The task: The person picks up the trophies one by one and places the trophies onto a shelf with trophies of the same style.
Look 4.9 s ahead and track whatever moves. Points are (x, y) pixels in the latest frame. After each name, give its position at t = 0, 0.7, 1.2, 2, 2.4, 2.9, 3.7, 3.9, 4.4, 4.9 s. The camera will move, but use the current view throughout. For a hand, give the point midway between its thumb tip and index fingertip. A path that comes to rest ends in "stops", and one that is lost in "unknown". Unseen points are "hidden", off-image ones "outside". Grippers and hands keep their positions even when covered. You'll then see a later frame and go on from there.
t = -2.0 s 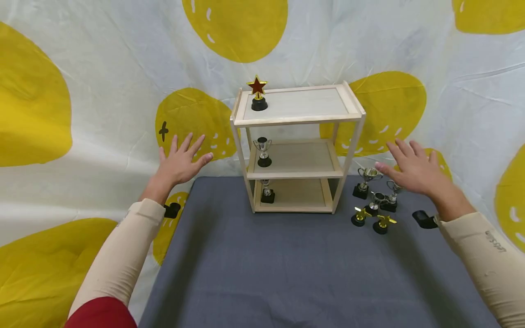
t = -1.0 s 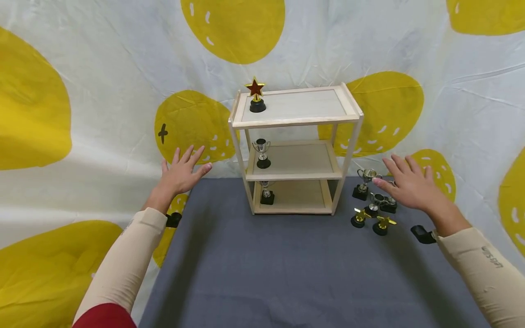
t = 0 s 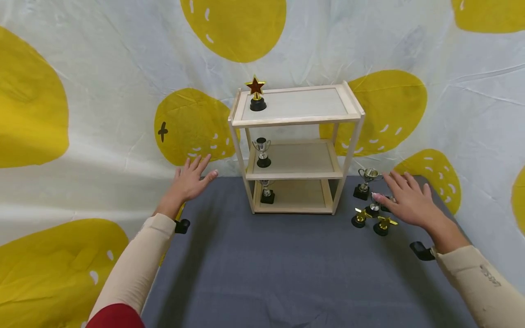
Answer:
left hand: (217, 164) (225, 170) (229, 173) (234, 170) (242, 170) (247, 170) stops
right hand: (386, 184) (385, 197) (387, 205) (392, 216) (391, 219) (396, 221) (396, 224) (396, 224) (399, 223) (402, 221)

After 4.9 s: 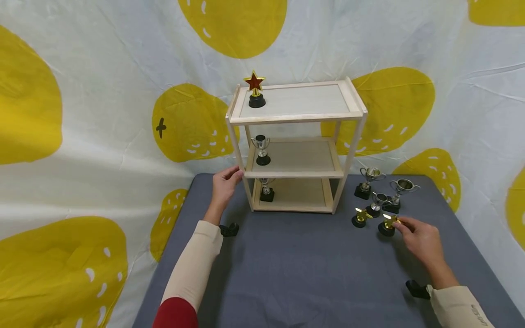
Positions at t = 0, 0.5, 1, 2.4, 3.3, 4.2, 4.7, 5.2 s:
gold star trophy with black base: (388, 225) (388, 224) (387, 221) (373, 211) (360, 205) (347, 196) (339, 189) (333, 183)
right hand: (403, 222) (404, 220) (402, 218) (389, 208) (378, 201) (365, 192) (357, 183) (350, 176)

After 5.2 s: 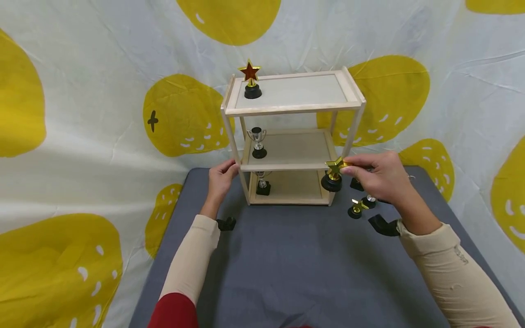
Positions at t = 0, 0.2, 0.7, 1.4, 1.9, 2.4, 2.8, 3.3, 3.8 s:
gold star trophy with black base: (333, 175) (330, 171) (324, 165) (316, 153) (309, 143) (305, 135) (302, 127) (297, 115) (294, 105)
right hand: (348, 168) (345, 165) (340, 159) (330, 146) (323, 136) (318, 127) (314, 119) (309, 108) (305, 97)

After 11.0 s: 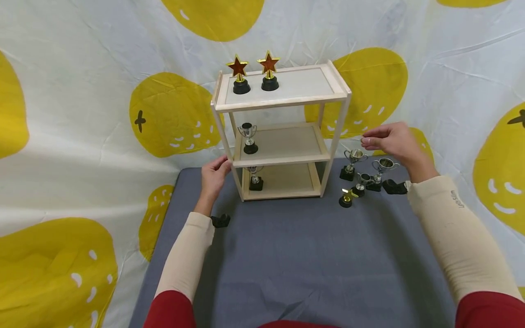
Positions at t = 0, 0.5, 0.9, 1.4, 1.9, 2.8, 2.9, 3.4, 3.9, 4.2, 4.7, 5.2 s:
gold star trophy with black base: (347, 198) (347, 198) (347, 198) (347, 198) (345, 197) (345, 197) (345, 198) (344, 198) (342, 195) (340, 193) (337, 190) (334, 188)
right hand: (370, 139) (369, 163) (367, 173) (362, 187) (355, 194) (356, 194) (356, 194) (355, 193) (353, 189) (351, 188) (348, 185) (345, 182)

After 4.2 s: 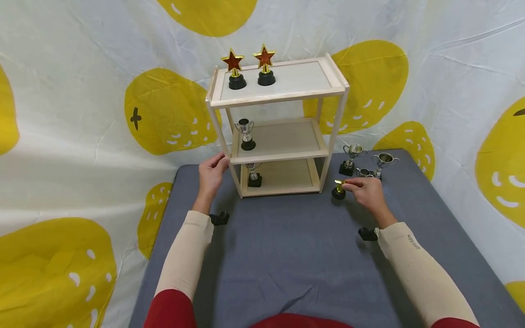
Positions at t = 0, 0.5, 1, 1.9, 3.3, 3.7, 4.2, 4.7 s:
gold star trophy with black base: (339, 190) (336, 187) (333, 184) (331, 175) (326, 161) (324, 155) (323, 146) (320, 135)
right hand: (350, 184) (347, 180) (344, 178) (341, 168) (337, 152) (335, 146) (335, 136) (332, 123)

